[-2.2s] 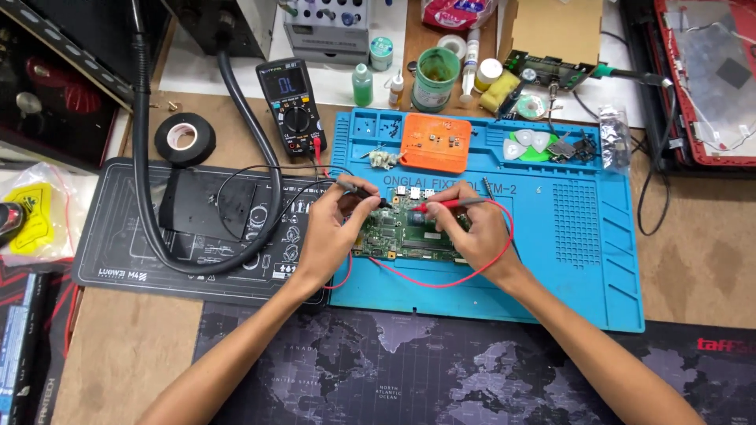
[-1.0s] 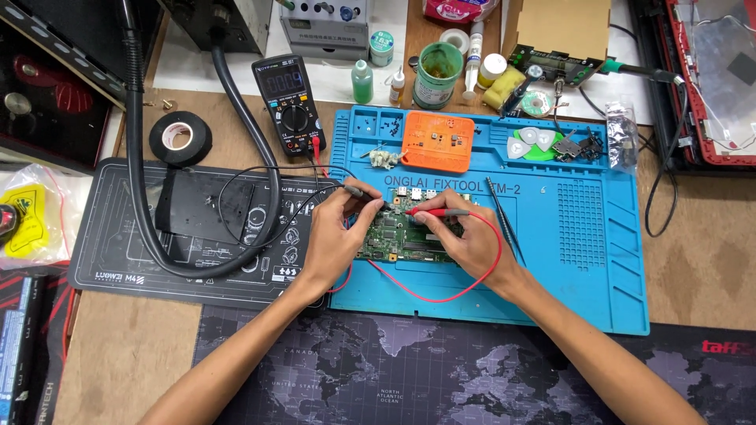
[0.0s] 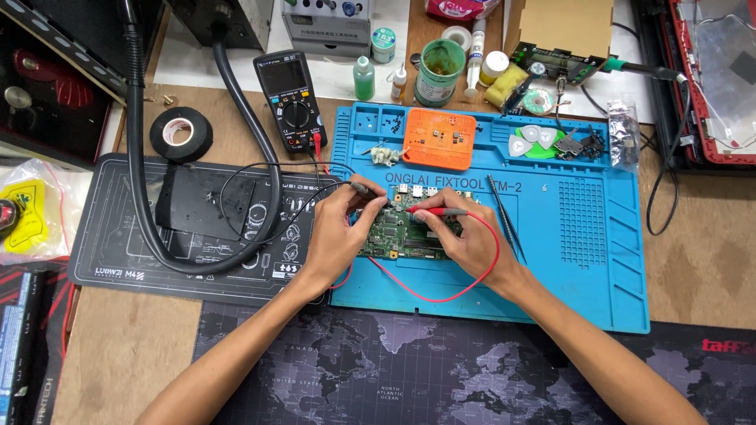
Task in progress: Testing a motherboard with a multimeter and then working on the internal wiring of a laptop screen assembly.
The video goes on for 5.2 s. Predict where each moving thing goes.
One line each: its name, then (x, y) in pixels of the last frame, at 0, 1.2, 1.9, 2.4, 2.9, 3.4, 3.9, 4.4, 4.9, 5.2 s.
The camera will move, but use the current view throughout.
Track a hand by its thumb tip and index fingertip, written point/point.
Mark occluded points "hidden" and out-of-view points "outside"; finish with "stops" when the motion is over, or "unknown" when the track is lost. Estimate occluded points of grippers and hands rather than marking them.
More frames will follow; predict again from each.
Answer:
black multimeter probe: (365, 190) (370, 192) (432, 186) (436, 184) (430, 182) (431, 183) (433, 182) (434, 183) (447, 197) (446, 198)
red multimeter probe: (438, 211) (437, 210) (521, 225) (499, 226) (493, 226) (494, 225) (491, 225) (494, 227) (515, 238) (511, 236)
left hand: (380, 199)/(385, 195) (384, 199)/(389, 195) (447, 195)/(453, 193) (448, 193)/(453, 193) (442, 192)/(450, 191) (444, 193)/(451, 192) (445, 193)/(452, 191) (445, 194)/(453, 192) (459, 207)/(467, 205) (459, 208)/(466, 208)
right hand: (418, 212)/(418, 209) (418, 211)/(417, 210) (510, 222)/(503, 216) (487, 221)/(481, 214) (481, 224)/(474, 218) (481, 223)/(473, 217) (481, 224)/(474, 218) (482, 225)/(475, 217) (503, 228)/(498, 237) (496, 229)/(494, 236)

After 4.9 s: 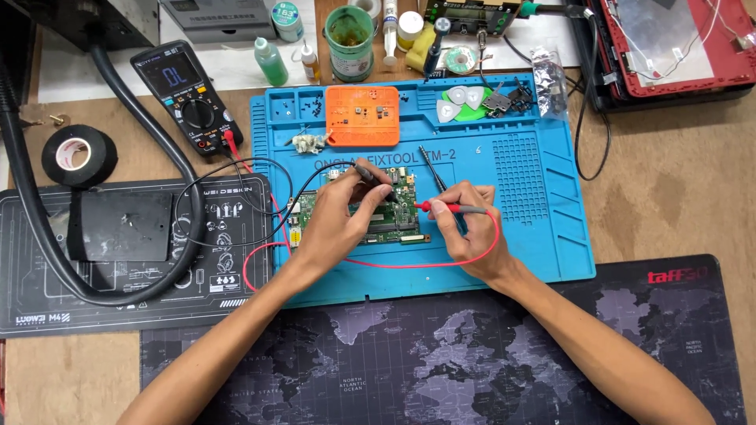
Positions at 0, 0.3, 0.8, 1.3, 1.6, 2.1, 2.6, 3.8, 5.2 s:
black multimeter probe: (371, 178) (371, 179) (372, 179) (274, 171) (269, 187) (272, 189) (272, 191) (247, 236) (278, 189)
red multimeter probe: (450, 208) (446, 207) (447, 205) (420, 219) (388, 229) (393, 224) (400, 223) (263, 237) (291, 182)
green motherboard: (364, 210) (364, 210) (364, 210) (364, 210) (364, 210) (364, 207) (367, 210) (350, 225) (350, 225)
left hand: (385, 186)/(393, 183) (386, 188)/(394, 186) (388, 189)/(396, 186) (285, 170)/(290, 167) (276, 188)/(281, 184) (280, 191)/(286, 187) (281, 195)/(285, 191) (260, 239)/(278, 234) (255, 186)/(251, 164)
right hand: (436, 200)/(434, 210) (430, 202)/(430, 209) (429, 199)/(428, 207) (398, 237)/(394, 230) (372, 243)/(368, 238) (384, 236)/(383, 236) (383, 228)/(375, 212) (344, 178)/(329, 164) (323, 179)/(309, 157)

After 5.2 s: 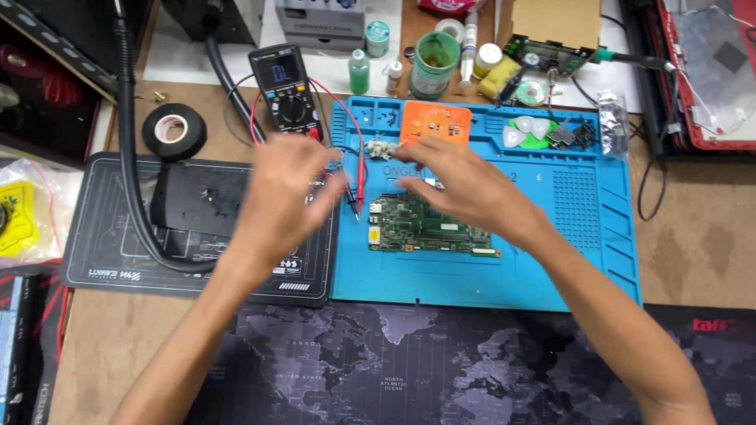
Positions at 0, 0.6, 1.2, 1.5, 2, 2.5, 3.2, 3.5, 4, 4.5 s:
green motherboard: (430, 223) (433, 224) (507, 193) outside (554, 5) (550, 5) (651, 12) stops
orange parts tray: (436, 125) (436, 125) (436, 125) (436, 125) (436, 125) (436, 125) (436, 125) (434, 131) (515, 64) (572, 3)
left hand: (341, 177)/(342, 156) (387, 261)/(399, 198) (437, 213)/(435, 131) (506, 49)/outside (507, 45)/outside (497, 43)/outside (420, 164)/(436, 99) (411, 163)/(430, 105) (503, 105)/(527, 26) (545, 32)/outside
right hand: (405, 180)/(392, 158) (448, 264)/(445, 192) (531, 237)/(473, 146) unknown

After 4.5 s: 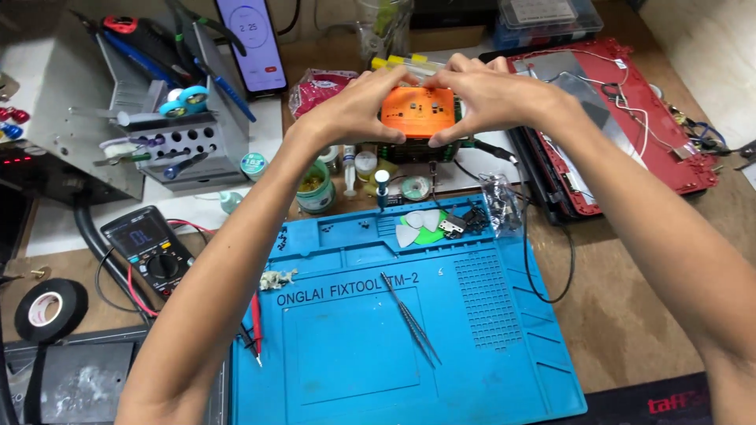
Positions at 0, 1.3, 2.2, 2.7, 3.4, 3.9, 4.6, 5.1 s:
red laptop screen cover: (614, 118) (614, 118) (619, 117) (659, 105) (330, 216) (302, 328) (357, 383) (349, 400)
black tweezers: (411, 320) (411, 320) (411, 320) (411, 320) (418, 316) (423, 313) (452, 250) (436, 282)
white antenna wire: hidden (653, 141) (653, 141) (704, 152) (331, 313) (257, 410) outside outside
left hand: (402, 141)/(420, 86) (601, 138)/(581, 136) (581, 126)/(563, 122) (553, 80)/(577, 92) (222, 224)/(239, 202) (226, 281)/(241, 264) (334, 308)/(350, 311) (289, 350)/(294, 335)
right hand: (432, 146)/(427, 86) (701, 126)/(694, 117) (698, 108)/(696, 122) (755, 95)/(753, 103) (526, 303)/(509, 289) (413, 333)/(418, 319) (440, 262)/(444, 241) (428, 293)/(410, 280)

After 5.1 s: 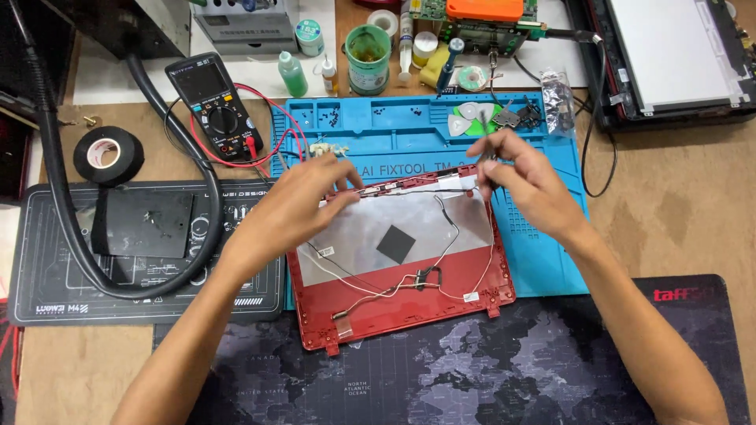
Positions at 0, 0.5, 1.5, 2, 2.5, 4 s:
black tweezers: (493, 159) (421, 275) (222, 114) (223, 126) (219, 141) (436, 220)
white antenna wire: (343, 280) (358, 284) (342, 294) (342, 294) (342, 294) (310, 212)
left hand: (356, 200)/(359, 190) (358, 292)/(365, 282) (174, 70)/(188, 76) (179, 73)/(192, 65) (180, 72)/(192, 65) (295, 225)/(312, 226)
right hand: (489, 163)/(472, 151) (393, 301)/(397, 280) (217, 130)/(240, 117) (234, 131)/(233, 118) (242, 112)/(233, 120) (404, 238)/(399, 221)

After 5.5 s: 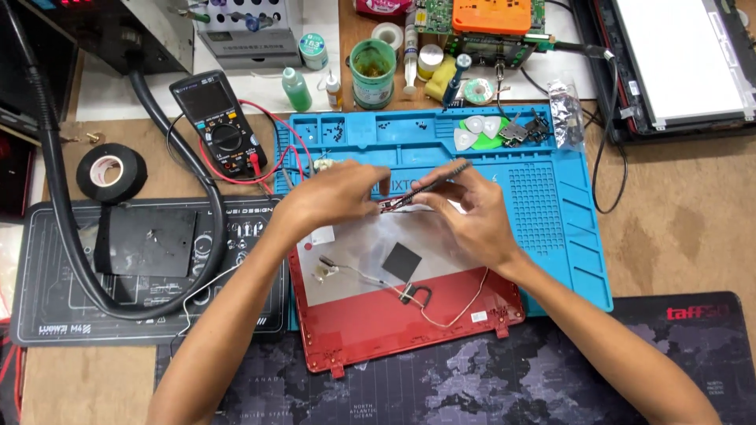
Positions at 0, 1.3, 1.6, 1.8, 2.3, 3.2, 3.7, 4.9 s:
red laptop screen cover: (404, 274) (401, 267) (402, 267) (401, 267) (402, 267) (397, 257) (393, 260) (389, 262)
black tweezers: (428, 185) (448, 238) (448, 242) (444, 242) (440, 240) (455, 217) (465, 214) (459, 210)
left hand: (374, 211)/(388, 180) (377, 213)/(392, 178) (377, 211)/(390, 176) (376, 209)/(391, 175) (388, 207)/(398, 185) (393, 195)/(404, 193) (407, 194)/(394, 196) (409, 196)/(394, 194)
right hand: (417, 198)/(419, 182) (419, 235)/(426, 234) (420, 240)/(427, 241) (419, 239)/(423, 242) (415, 233)/(418, 238) (431, 212)/(435, 213) (438, 212)/(444, 211) (434, 206)/(437, 208)

